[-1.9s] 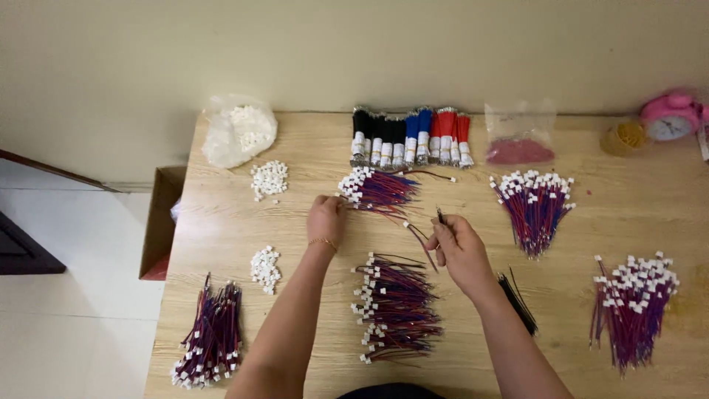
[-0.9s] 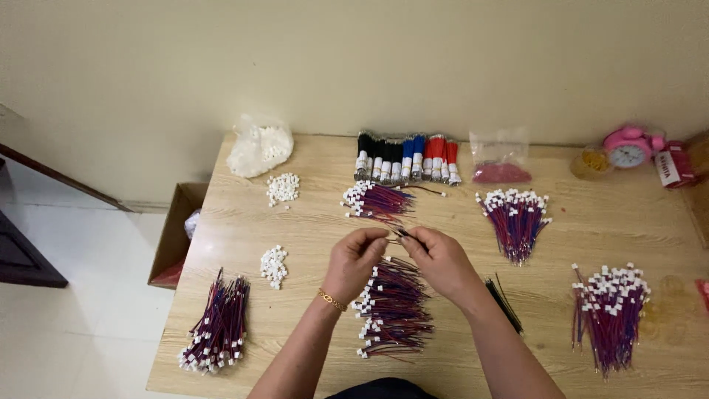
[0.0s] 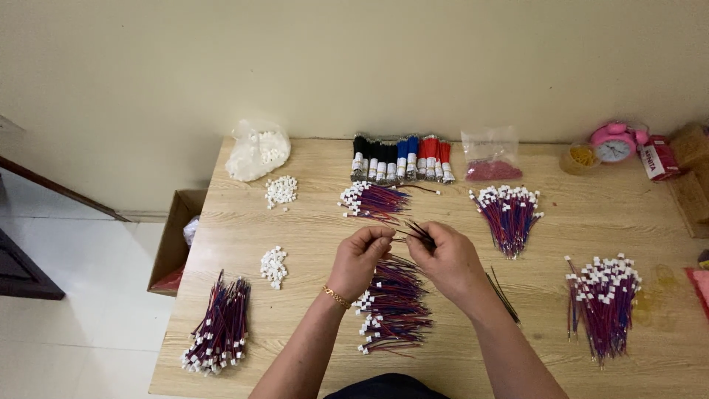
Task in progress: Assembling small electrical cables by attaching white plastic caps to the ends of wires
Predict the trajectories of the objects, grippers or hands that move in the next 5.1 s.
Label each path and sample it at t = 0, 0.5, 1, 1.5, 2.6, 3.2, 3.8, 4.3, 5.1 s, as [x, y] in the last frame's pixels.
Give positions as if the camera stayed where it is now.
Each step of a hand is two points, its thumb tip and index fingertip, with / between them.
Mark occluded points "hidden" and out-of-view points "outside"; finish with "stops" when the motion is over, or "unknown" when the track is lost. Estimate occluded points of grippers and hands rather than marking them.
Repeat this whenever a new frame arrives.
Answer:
bunch of black wires: [422, 236] [417, 235] [414, 233] [406, 237] [421, 219] [420, 225] [426, 233] [422, 236] [428, 217]
thin cable with white cap: hidden hidden hidden hidden [365, 223] [385, 230] [400, 232] [399, 236] [383, 249]
left hand: [387, 240]/[392, 235] [386, 239]/[392, 233] [385, 239]/[391, 234] [384, 241]/[390, 238] [349, 221]/[346, 220] [377, 235]/[380, 225] [390, 231]/[395, 221] [397, 236]/[400, 224] [360, 219]/[359, 213]
right hand: [409, 240]/[412, 239] [401, 241]/[404, 240] [399, 240]/[404, 238] [391, 243]/[398, 244] [412, 221]/[411, 222] [401, 226]/[404, 227] [412, 237]/[413, 231] [410, 237]/[414, 237] [424, 218]/[421, 225]

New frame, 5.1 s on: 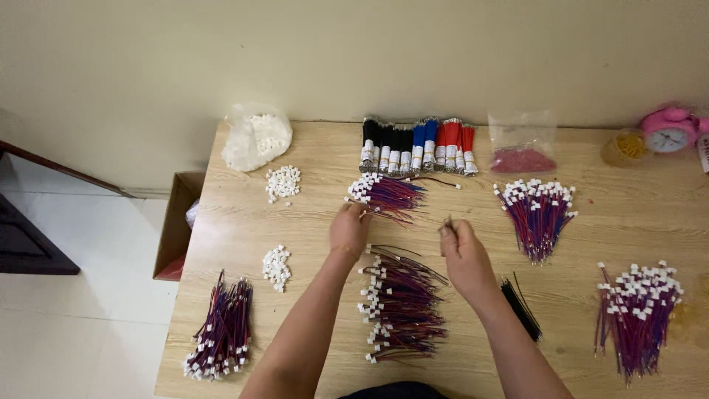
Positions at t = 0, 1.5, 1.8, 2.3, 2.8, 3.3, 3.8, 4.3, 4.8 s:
bunch of black wires: [449, 227] [447, 259] [439, 273] [441, 280] [448, 273] [441, 269] [441, 273] [431, 269] [458, 236]
thin cable with white cap: [379, 212] [361, 232] [406, 261] [418, 270] [440, 259] [412, 263] [413, 268] [406, 264] [450, 263]
left hand: [370, 215]/[368, 209] [346, 240]/[346, 237] [399, 265]/[398, 253] [409, 270]/[410, 264] [411, 264]/[413, 261] [404, 263]/[409, 250] [405, 266]/[408, 250] [409, 273]/[410, 260] [352, 220]/[350, 206]
right hand: [444, 229]/[439, 235] [432, 262]/[428, 262] [421, 279]/[419, 275] [425, 286]/[420, 279] [429, 279]/[428, 278] [431, 273]/[435, 271] [427, 279]/[431, 277] [421, 275]/[426, 279] [451, 242]/[438, 243]

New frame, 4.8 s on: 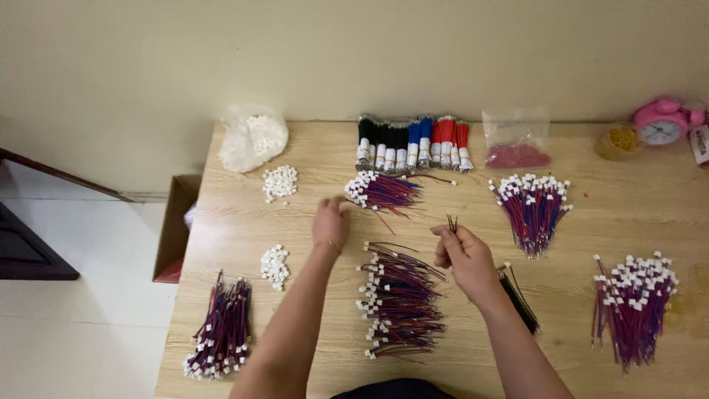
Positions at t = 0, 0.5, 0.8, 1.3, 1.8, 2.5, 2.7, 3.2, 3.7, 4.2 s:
bunch of black wires: [453, 226] [509, 250] [499, 249] [416, 260] [424, 265] [442, 263] [440, 263] [441, 265] [443, 264] [433, 256]
thin cable with white cap: [445, 253] [479, 277] [488, 288] [394, 256] hidden hidden hidden hidden hidden hidden
thin cable with white cap: [366, 209] [359, 207] [375, 204] [378, 225] [407, 258] [412, 265] [411, 263] [412, 264] [413, 263] [411, 258]
left hand: [349, 215]/[347, 201] [347, 210]/[343, 206] [359, 205]/[360, 199] [357, 231]/[359, 224] [402, 259]/[404, 252] [400, 260]/[406, 253] [399, 257]/[407, 251] [401, 257]/[408, 251] [402, 258]/[409, 251] [399, 250]/[406, 245]
right hand: [446, 232]/[434, 233] [490, 256]/[509, 270] [492, 261]/[501, 269] [410, 265]/[417, 261] [418, 274]/[416, 270] [427, 268]/[431, 264] [424, 271]/[428, 268] [424, 272]/[427, 270] [431, 270]/[433, 271] [417, 263]/[426, 263]

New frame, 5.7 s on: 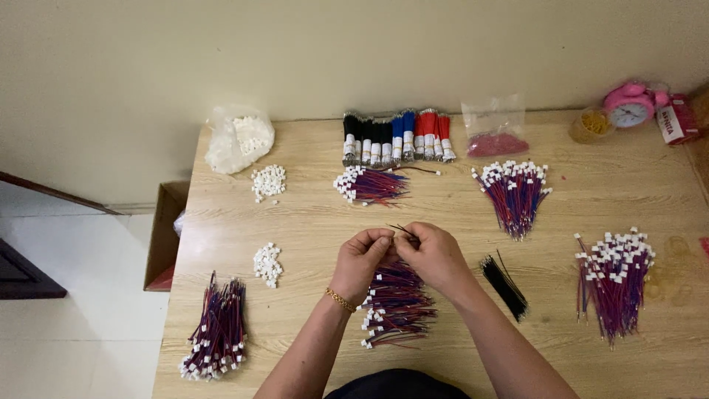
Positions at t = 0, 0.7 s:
thin cable with white cap: [393, 242] [378, 241]
left hand: [389, 239]/[394, 235] [361, 241]/[365, 235]
right hand: [398, 239]/[403, 239] [405, 225]/[409, 238]

